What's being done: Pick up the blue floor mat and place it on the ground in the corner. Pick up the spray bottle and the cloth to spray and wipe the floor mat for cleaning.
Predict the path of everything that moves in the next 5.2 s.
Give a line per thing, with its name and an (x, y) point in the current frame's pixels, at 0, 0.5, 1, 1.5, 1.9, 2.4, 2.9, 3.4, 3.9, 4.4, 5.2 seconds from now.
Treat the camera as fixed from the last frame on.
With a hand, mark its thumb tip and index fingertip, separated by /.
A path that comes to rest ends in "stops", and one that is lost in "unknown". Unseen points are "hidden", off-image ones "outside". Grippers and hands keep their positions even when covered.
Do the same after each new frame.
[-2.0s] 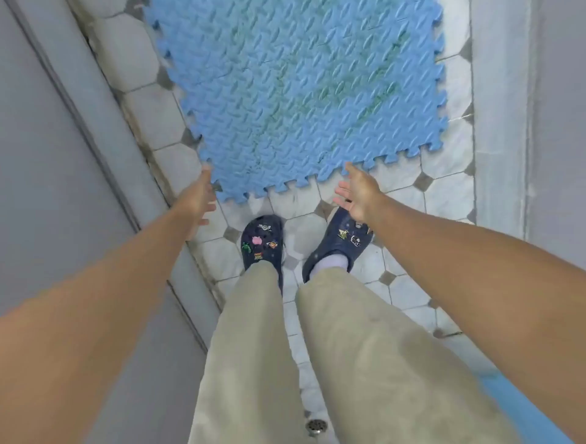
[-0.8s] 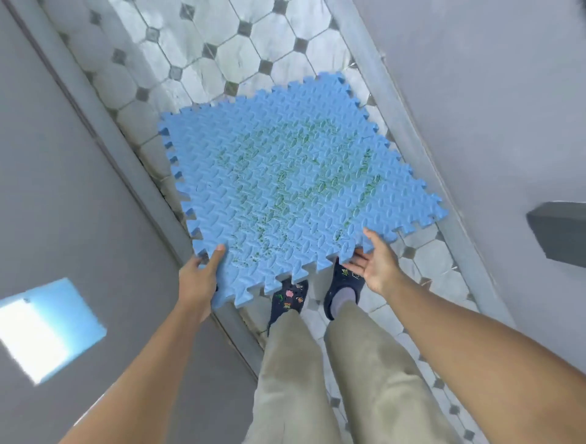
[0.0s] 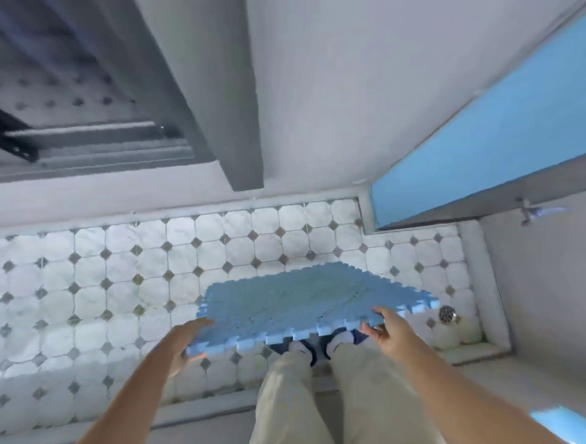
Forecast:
blue foam floor mat: (302, 302) (428, 309) (443, 315) (454, 306) (451, 299) (448, 292) (415, 291) stops
pink spray bottle: hidden outside outside outside outside outside outside outside outside outside (477, 338)
gray-purple cleaning cloth: hidden outside outside outside outside outside outside outside outside outside (517, 267)
left hand: (214, 327)/(210, 330) (376, 266)/(378, 269) (446, 239)/(445, 235) (463, 232)/(459, 230) (475, 229)/(468, 229) (484, 235)/(477, 236) (485, 263)/(471, 249) outside outside outside (554, 270)/(534, 268)
right hand: (369, 312)/(367, 314) (505, 367)/(511, 370) (514, 369)/(507, 367) (518, 363)/(514, 364) (511, 350)/(503, 349) (496, 343)/(488, 341) (490, 348)/(484, 355) outside outside outside (564, 338)/(575, 342)

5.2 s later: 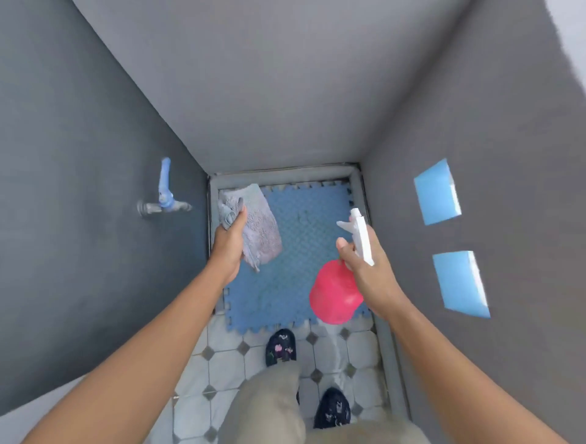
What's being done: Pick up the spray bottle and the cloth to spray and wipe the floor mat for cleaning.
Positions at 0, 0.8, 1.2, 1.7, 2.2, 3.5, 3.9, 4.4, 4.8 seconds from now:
pink spray bottle: (341, 279) (300, 304) (309, 329) (318, 332) (316, 332) (326, 329) (336, 309) (351, 314) (361, 308)
gray-purple cleaning cloth: (251, 224) (246, 274) (241, 281) (232, 285) (236, 287) (241, 293) (251, 284) (285, 282) (241, 274)
left hand: (249, 205)/(250, 211) (249, 267)/(245, 264) (242, 283)/(243, 280) (234, 287)/(227, 284) (232, 291)/(236, 288) (251, 303)/(240, 287) (271, 289)/(256, 274) (282, 296)/(289, 277) (245, 288)/(240, 268)
right hand: (337, 239)/(342, 217) (285, 286)/(281, 276) (280, 293)/(285, 303) (278, 313)/(291, 319) (276, 315)/(294, 321) (290, 300)/(304, 311) (305, 283)/(312, 290) (316, 292)/(322, 301) (310, 321)/(328, 318)

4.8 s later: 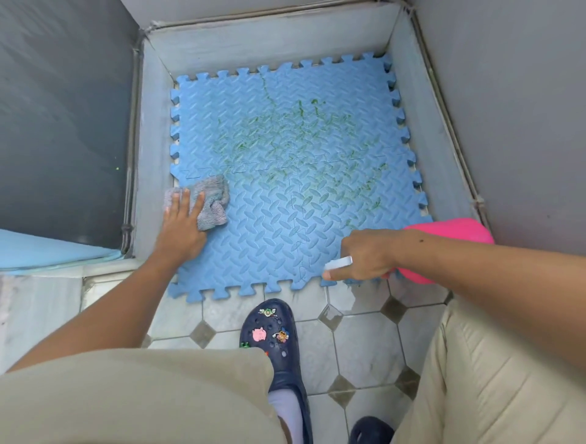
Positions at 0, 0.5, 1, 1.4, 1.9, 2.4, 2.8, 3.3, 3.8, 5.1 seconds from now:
pink spray bottle: (430, 249) (406, 252) (407, 260) (403, 260) (417, 249) (436, 256) (450, 254) (456, 246) (451, 252) (462, 229)
gray-purple cleaning cloth: (200, 203) (253, 235) (243, 273) (192, 295) (251, 238) (244, 191) (354, 224) (353, 167) (346, 192) (367, 136)
left hand: (209, 228)/(198, 193) (246, 263)/(267, 228) (214, 293)/(263, 280) (186, 328)/(200, 281) (246, 263)/(265, 225) (257, 212)/(256, 177) (367, 263)/(377, 225) (370, 193)/(376, 157) (353, 214)/(362, 180) (378, 152)/(381, 121)
right hand: (323, 273)/(361, 272) (314, 231)/(353, 233) (313, 226)/(344, 240) (311, 219)/(337, 238) (345, 169)/(363, 206) (368, 174)/(385, 209) (402, 157)/(413, 190) (420, 145)/(423, 180) (404, 151)/(404, 183) (441, 116)/(435, 157)

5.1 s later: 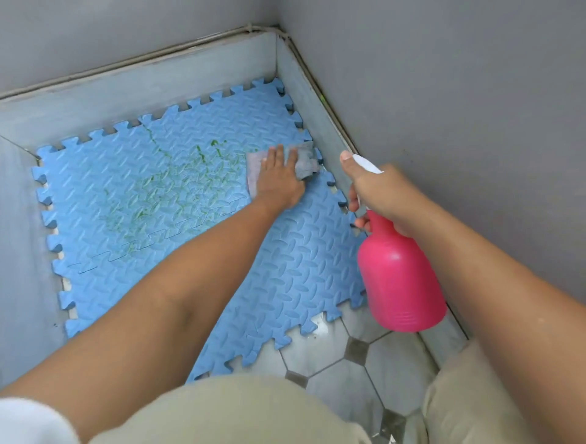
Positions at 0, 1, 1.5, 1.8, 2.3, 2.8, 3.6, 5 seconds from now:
pink spray bottle: (396, 265) (278, 300) (273, 301) (278, 297) (311, 271) (311, 282) (255, 285) (228, 236)
gray-purple cleaning cloth: (281, 169) (97, 296) (97, 297) (98, 296) (215, 236) (91, 256) (88, 261) (181, 209)
left hand: (297, 184)/(291, 151) (125, 311)/(91, 277) (132, 308)/(89, 277) (128, 308)/(89, 278) (247, 253)/(230, 217) (127, 253)/(89, 239) (129, 260)/(82, 246) (202, 228)/(206, 193)
right hand: (341, 152)/(349, 192) (169, 223)/(214, 247) (162, 242)/(210, 260) (166, 242)/(210, 261) (232, 174)/(261, 214) (217, 202)/(240, 233) (164, 214)/(202, 243) (173, 158)/(193, 199)

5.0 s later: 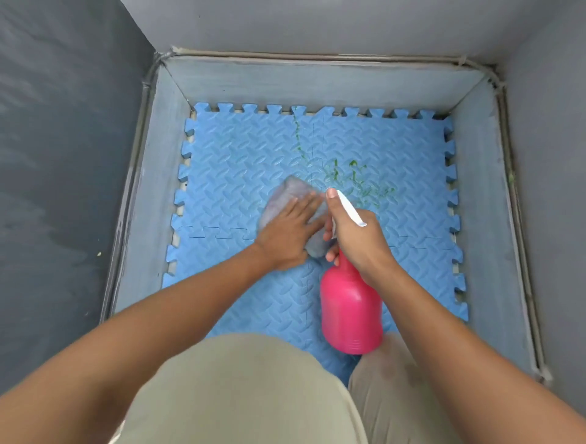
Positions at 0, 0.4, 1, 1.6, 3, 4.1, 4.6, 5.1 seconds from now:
pink spray bottle: (350, 293) (372, 286) (447, 304) (466, 318) (459, 279) (381, 276) (310, 246) (383, 267)
gray-purple cleaning cloth: (295, 215) (238, 157) (264, 165) (355, 168) (412, 182) (224, 167) (174, 171) (241, 157)
left hand: (306, 243)/(324, 209) (259, 174)/(243, 140) (290, 189)/(273, 152) (372, 195)/(365, 155) (393, 210)/(414, 184) (235, 190)/(230, 155) (173, 176)/(181, 178) (273, 157)/(246, 144)
right hand: (330, 188)/(329, 234) (342, 180)/(345, 223) (394, 203)/(409, 250) (430, 212)/(431, 254) (487, 176)/(468, 197) (336, 179)/(342, 225) (261, 148)/(274, 187) (378, 160)/(357, 190)

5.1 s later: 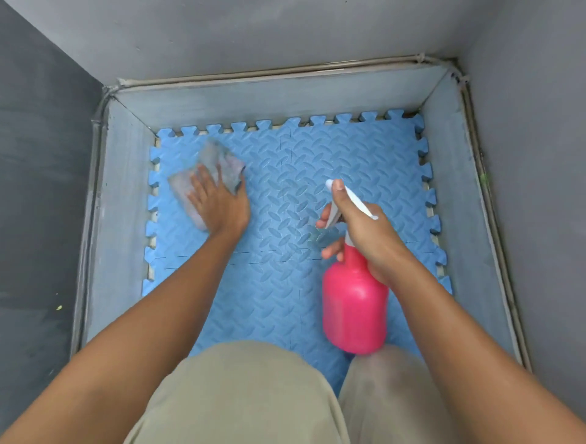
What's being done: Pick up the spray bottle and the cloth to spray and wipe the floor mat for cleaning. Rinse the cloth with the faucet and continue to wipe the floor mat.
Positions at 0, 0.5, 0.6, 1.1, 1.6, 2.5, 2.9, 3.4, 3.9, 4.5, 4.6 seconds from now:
pink spray bottle: (353, 288) (457, 315) (456, 314) (446, 309) (442, 303) (398, 350) (221, 418) outside outside outside outside
gray-purple cleaning cloth: (207, 181) (394, 177) (372, 145) (321, 131) (366, 267) (176, 282) (175, 290) (175, 290) (174, 290) (185, 282) (181, 288)
left hand: (241, 177)/(213, 166) (389, 206)/(404, 172) (376, 166)/(379, 131) (333, 149)/(321, 120) (348, 295)/(388, 273) (209, 302)/(179, 263) (213, 401)/(190, 315) outside outside (131, 434)/(135, 423) (154, 405)/(156, 382)
right hand: (335, 178)/(322, 209) (483, 192)/(448, 226) (476, 193)/(445, 228) (459, 186)/(432, 217) (431, 179)/(414, 225) (277, 313)/(322, 320) (181, 348)/(191, 330) outside (165, 334)/(149, 311) (219, 292)/(202, 283) (213, 294)/(204, 286)

